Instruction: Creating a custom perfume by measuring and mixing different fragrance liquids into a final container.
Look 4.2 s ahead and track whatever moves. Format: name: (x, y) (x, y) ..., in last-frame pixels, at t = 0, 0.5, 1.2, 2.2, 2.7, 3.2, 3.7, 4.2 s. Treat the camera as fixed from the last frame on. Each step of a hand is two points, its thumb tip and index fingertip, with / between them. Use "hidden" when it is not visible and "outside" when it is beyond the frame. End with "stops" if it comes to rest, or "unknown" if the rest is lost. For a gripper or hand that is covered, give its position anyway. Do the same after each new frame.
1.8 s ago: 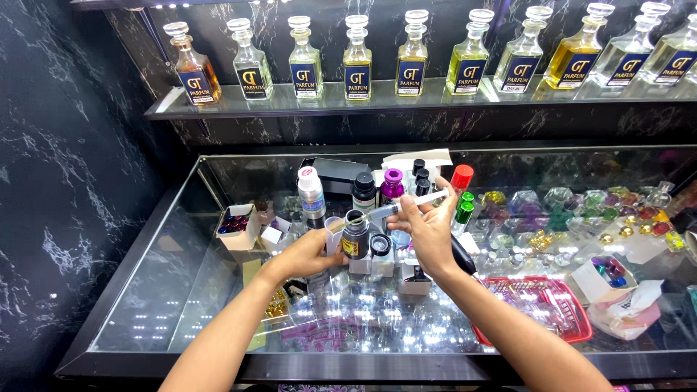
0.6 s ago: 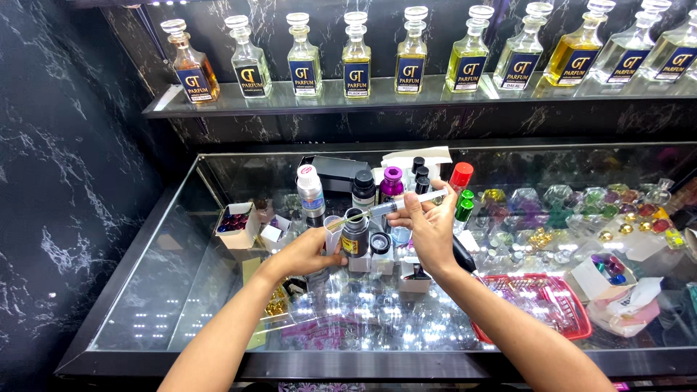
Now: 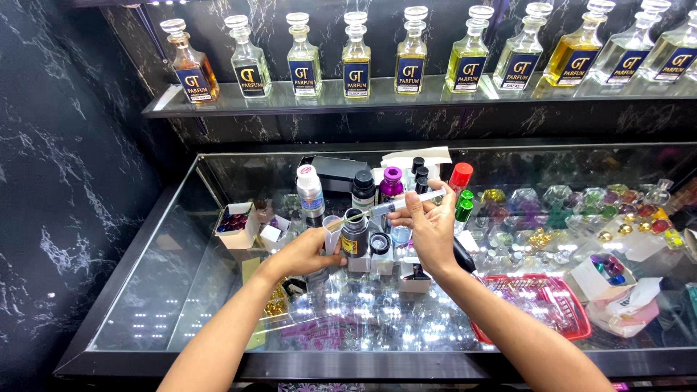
right hand: (414, 193)/(432, 184) (415, 192)/(429, 184) (416, 192)/(427, 184) (416, 192)/(421, 184) (416, 191)/(417, 185) stops

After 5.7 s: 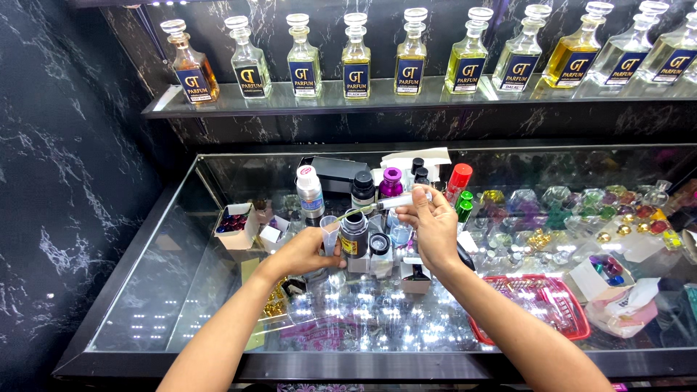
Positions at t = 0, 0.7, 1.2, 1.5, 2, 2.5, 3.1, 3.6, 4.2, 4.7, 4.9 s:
clear plastic syringe: (395, 201) (400, 243) (433, 285) hidden hidden hidden hidden hidden hidden hidden hidden
clear plastic measuring cylinder: (329, 234) (329, 235) (325, 239) (324, 238) (324, 235) (324, 234) (326, 234) (330, 235) (327, 224) (328, 208) (329, 207)
translucent inner bottle plug: hidden hidden hidden hidden hidden hidden hidden (369, 211) (361, 221) stops
left hand: (344, 267)/(339, 253) (349, 266)/(340, 254) (346, 265)/(350, 223) (346, 266)/(351, 224) (345, 262)/(352, 221) (348, 260)/(353, 227) (352, 261)/(356, 232) (354, 266)/(358, 226) (336, 250)/(330, 236) (336, 233)/(325, 230) (337, 231)/(326, 232)
right hand: (420, 189)/(415, 188) (388, 209)/(386, 201) (393, 259)/(390, 245) (393, 258)/(392, 235) (382, 255)/(390, 248) (383, 258)/(388, 248) (375, 247)/(387, 240) (374, 222)/(368, 216) (356, 244)/(361, 212) (355, 251)/(360, 199) (356, 253)/(359, 200)

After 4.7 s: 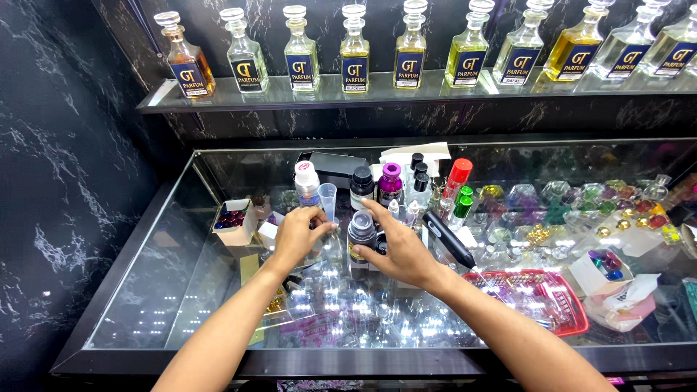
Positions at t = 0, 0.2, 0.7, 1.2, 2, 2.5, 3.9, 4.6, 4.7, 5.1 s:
black screw cap: (382, 248) (382, 248) (382, 248) (382, 248) (382, 248) (382, 248) (382, 248) (386, 250) (385, 250) (395, 234)
left hand: (336, 228)/(324, 225) (336, 227)/(325, 227) (346, 219)/(353, 227) (356, 223)/(366, 219) (358, 229)/(366, 218) (358, 225)/(366, 217) (360, 236)/(363, 212) (370, 248)/(367, 223) stops
right hand: (355, 248)/(360, 195) (356, 249)/(359, 196) (356, 251)/(357, 198) (363, 233)/(351, 217) (365, 226)/(357, 210) (367, 223)/(358, 212) (382, 211)/(372, 204) (382, 252)/(383, 252) (382, 255)/(383, 255) (385, 232)/(388, 235)

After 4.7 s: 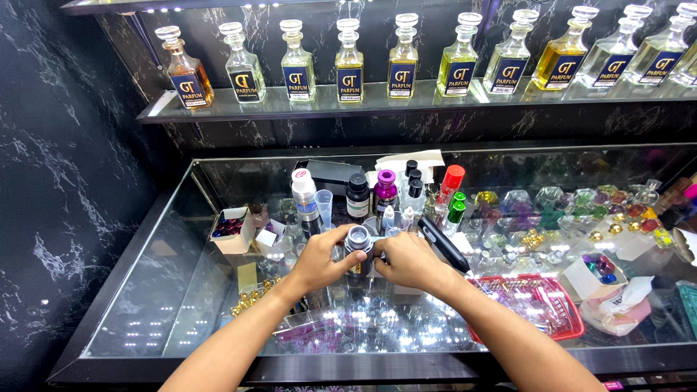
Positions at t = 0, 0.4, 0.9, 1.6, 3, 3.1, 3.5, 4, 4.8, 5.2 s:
black screw cap: (380, 253) (389, 236) (380, 219) (373, 215) (359, 234) stops
right hand: (379, 259)/(379, 260) (381, 237)/(384, 240) (377, 220)/(384, 227) (374, 229)/(381, 208) (362, 245)/(365, 230) (367, 242)/(363, 232) (367, 243)/(360, 227) (364, 245)/(360, 219) (364, 248)/(356, 215) (357, 248)/(357, 223)

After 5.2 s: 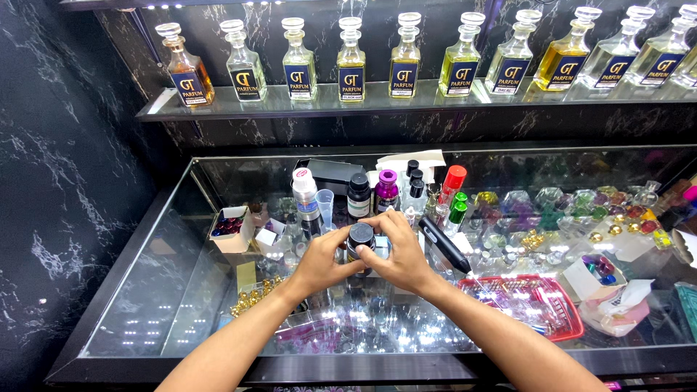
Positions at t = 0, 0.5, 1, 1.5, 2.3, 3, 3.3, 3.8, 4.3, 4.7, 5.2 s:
dark bottle with yellow label: (359, 252) (359, 251) (361, 251) (362, 250) (361, 248) (363, 250) (362, 249) (363, 249) (365, 246) (366, 241) (367, 239)
black screw cap: (360, 234) (360, 234) (362, 234) (365, 234) (363, 231) (367, 234) (364, 232) (364, 233) (366, 227) (367, 222) (367, 221)
left hand: (372, 263)/(365, 227) (369, 264)/(363, 230) (372, 263)/(365, 229) (372, 262)/(363, 228) (370, 255)/(365, 224) (374, 258)/(364, 226) (372, 256)/(364, 226) (370, 254)/(364, 227) (370, 266)/(355, 233) (352, 264)/(337, 256) (336, 237)/(317, 220)
right hand: (358, 248)/(358, 223) (359, 249)/(355, 218) (357, 248)/(358, 222) (355, 246)/(369, 227) (358, 246)/(357, 216) (355, 243)/(371, 227) (355, 243)/(367, 225) (358, 246)/(363, 223) (359, 240)/(365, 218) (362, 234)/(365, 211) (373, 252)/(364, 210)

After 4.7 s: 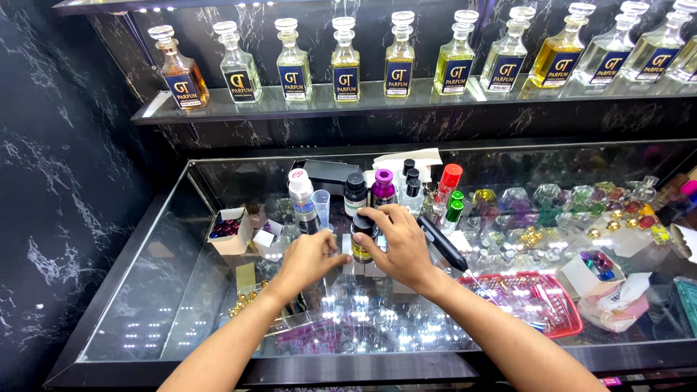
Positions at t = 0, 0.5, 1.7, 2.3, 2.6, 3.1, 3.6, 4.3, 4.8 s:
dark bottle with yellow label: (363, 241) (364, 239) (333, 225) (319, 196) stops
clear plastic measuring cylinder: (321, 208) (321, 205) (309, 228) (305, 216) (306, 215) (311, 216) (326, 221) stops
black screw cap: (363, 222) (363, 221) (332, 208) (319, 182) stops
left hand: (350, 264)/(335, 256) (333, 238)/(314, 221) (321, 252)/(309, 246) (319, 237)/(308, 237) (319, 236)/(308, 236) (324, 237)/(312, 240) (332, 242)/(322, 243) (334, 240)/(325, 218) (328, 229)/(326, 204)
right hand: (358, 235)/(361, 211) (370, 252)/(360, 210) (335, 236)/(334, 203) (326, 209)/(323, 174) (325, 209)/(323, 172) (331, 217)/(332, 177) (388, 232)/(400, 221) (379, 243)/(380, 240) (373, 246)/(371, 213)

